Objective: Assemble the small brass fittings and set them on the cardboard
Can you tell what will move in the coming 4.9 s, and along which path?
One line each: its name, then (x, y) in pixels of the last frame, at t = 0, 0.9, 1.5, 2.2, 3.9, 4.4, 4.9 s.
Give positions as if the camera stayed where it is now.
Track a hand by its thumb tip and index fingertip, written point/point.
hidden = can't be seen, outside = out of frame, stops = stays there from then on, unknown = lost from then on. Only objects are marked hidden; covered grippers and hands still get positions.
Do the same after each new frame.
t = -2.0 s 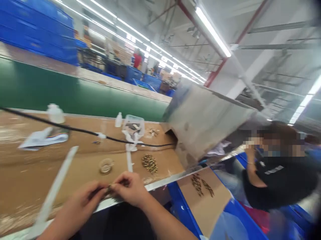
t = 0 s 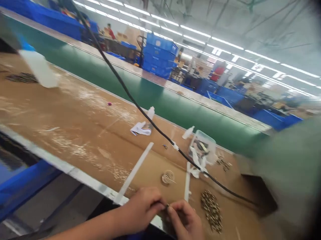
left hand: (162, 205)/(166, 210) (165, 201)/(166, 210) (166, 204)/(168, 209) (164, 202)/(169, 204) (157, 163)/(158, 160) (157, 164)/(158, 162) (164, 190)/(164, 190)

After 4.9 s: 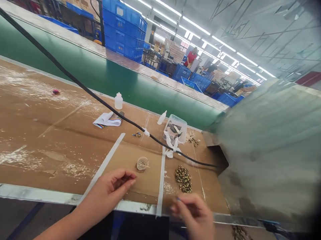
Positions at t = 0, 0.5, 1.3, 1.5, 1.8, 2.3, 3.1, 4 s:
small blue-gray cap piece: (178, 198) (140, 181) (130, 169) (131, 170) (133, 172) (133, 175) stops
wooden toothpick: (144, 166) (144, 166) (146, 166) (145, 165) (144, 167) (143, 173) (140, 175) (148, 168)
left hand: (135, 181)/(137, 180) (139, 184)/(143, 181) (131, 170)/(134, 169) (131, 171)/(134, 169) (131, 175)/(135, 171) (133, 177)/(135, 177) stops
right hand: (178, 205)/(180, 206) (142, 185)/(140, 187) (152, 171)/(152, 166) (150, 168)/(148, 167) (150, 169)/(148, 172) (155, 173)/(153, 178) (150, 174)/(148, 177) (156, 171)/(154, 171)

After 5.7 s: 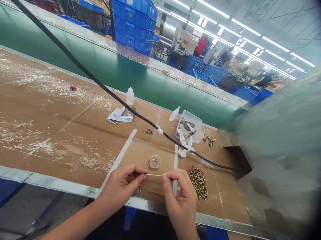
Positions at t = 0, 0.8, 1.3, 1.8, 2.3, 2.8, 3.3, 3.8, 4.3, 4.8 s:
small blue-gray cap piece: (145, 174) (147, 174) (147, 174) (152, 180) (151, 181) (152, 183) (151, 184) (152, 185) (153, 186) (152, 190)
small brass fitting: hidden hidden hidden hidden (197, 178) (168, 182) (154, 185) (155, 185) (155, 186) (154, 189)
wooden toothpick: (154, 175) (162, 165) (157, 163) stops
left hand: (146, 176)/(146, 175) (147, 176)/(147, 175) (145, 180)/(144, 171) (153, 185)/(151, 180) (150, 187)/(150, 181) (149, 186)/(152, 183) (149, 187)/(153, 185) (149, 187)/(153, 187) (148, 187)/(153, 188) (146, 192)/(153, 192)
right hand: (166, 177)/(164, 183) (172, 168)/(170, 170) (197, 187)/(194, 187) (198, 188)/(195, 185) (199, 180)/(196, 180) (172, 181)/(168, 184) (159, 186)/(155, 188) (160, 188)/(156, 190) (160, 189)/(156, 192) (159, 191)/(155, 195)

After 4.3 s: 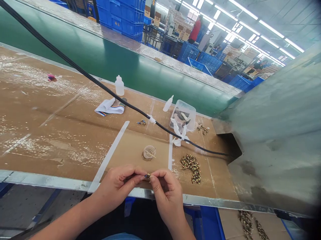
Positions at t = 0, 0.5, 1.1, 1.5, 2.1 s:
left hand: (142, 177)/(147, 178) (139, 182)/(146, 181) (139, 182)/(146, 184) stops

